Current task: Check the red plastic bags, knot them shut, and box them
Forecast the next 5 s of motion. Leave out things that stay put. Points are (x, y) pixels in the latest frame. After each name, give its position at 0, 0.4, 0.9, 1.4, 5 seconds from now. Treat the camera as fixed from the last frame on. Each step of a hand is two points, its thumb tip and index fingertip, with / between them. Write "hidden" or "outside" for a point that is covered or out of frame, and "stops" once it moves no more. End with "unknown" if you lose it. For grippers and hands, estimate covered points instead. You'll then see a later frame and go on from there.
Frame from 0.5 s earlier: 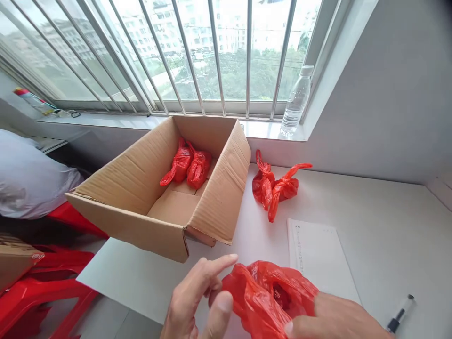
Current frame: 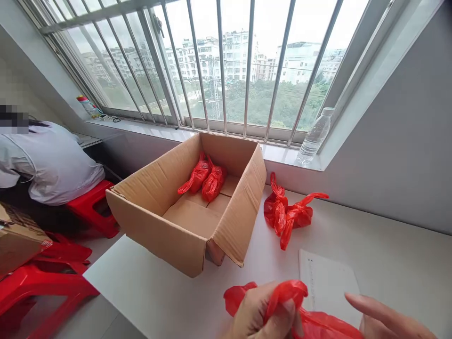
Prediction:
red plastic bag with snack packets: (297, 318) (306, 325) (317, 300) (328, 302) (305, 320)
left hand: (290, 297)/(293, 338) (268, 290)/(276, 305) (255, 295)/(262, 280) (263, 294)/(274, 288) (311, 304)/(303, 325)

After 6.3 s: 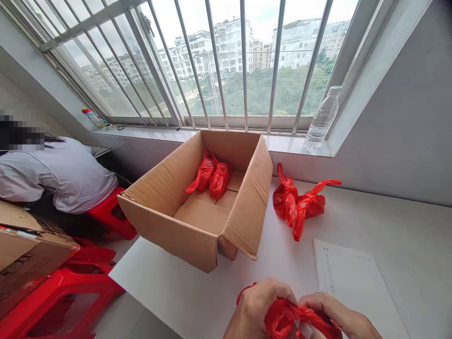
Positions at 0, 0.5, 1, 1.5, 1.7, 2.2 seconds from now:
red plastic bag with snack packets: (291, 320) (298, 300) (301, 290) (304, 294) (299, 295) (307, 307)
left hand: (300, 334)/(295, 311) (265, 262)/(271, 275) (305, 289)/(302, 276) (299, 264)/(305, 274) (299, 276)/(294, 280) (291, 283)/(308, 274)

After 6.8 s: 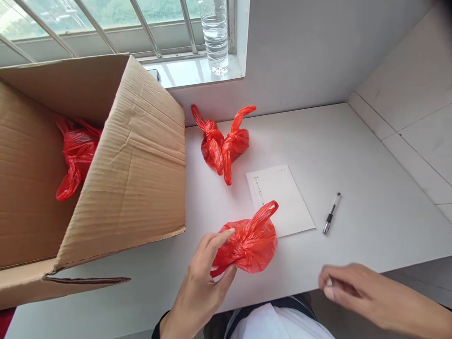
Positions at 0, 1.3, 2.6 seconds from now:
red plastic bag with snack packets: (249, 245) (231, 240) (232, 240)
left hand: (230, 260)/(234, 234) (180, 293)/(180, 252) (235, 254)/(244, 232)

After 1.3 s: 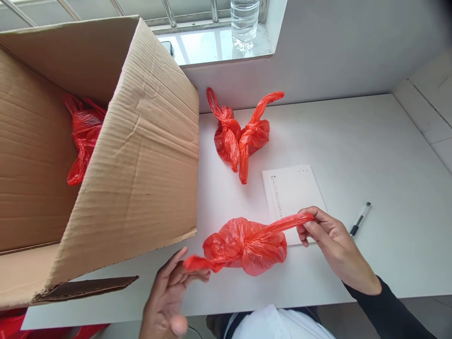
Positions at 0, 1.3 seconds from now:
left hand: (189, 301)/(188, 252) (245, 256)/(256, 236)
right hand: (303, 220)/(296, 224) (265, 245)/(255, 224)

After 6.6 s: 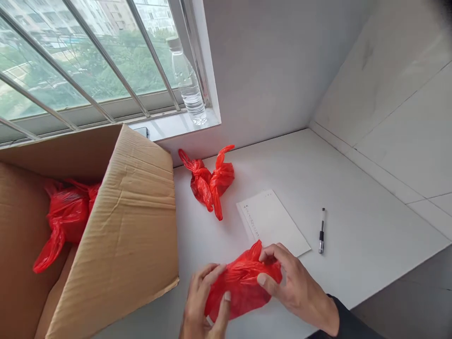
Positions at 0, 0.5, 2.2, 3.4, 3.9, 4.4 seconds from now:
red plastic bag with snack packets: (242, 285) (244, 286) (238, 305) stops
right hand: (261, 273)/(263, 269) (271, 263)/(270, 258) (272, 315)/(256, 333) (252, 280)/(268, 301) unknown

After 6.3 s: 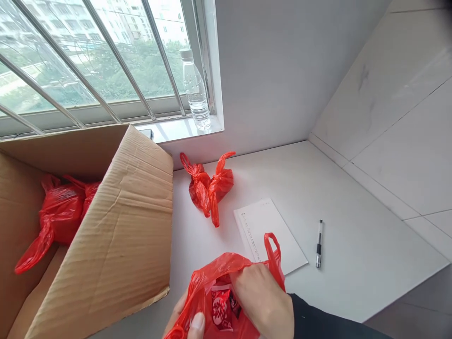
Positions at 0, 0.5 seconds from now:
red plastic bag with snack packets: (226, 297) (227, 329)
right hand: (254, 286)/(244, 298) (252, 314)/(231, 305)

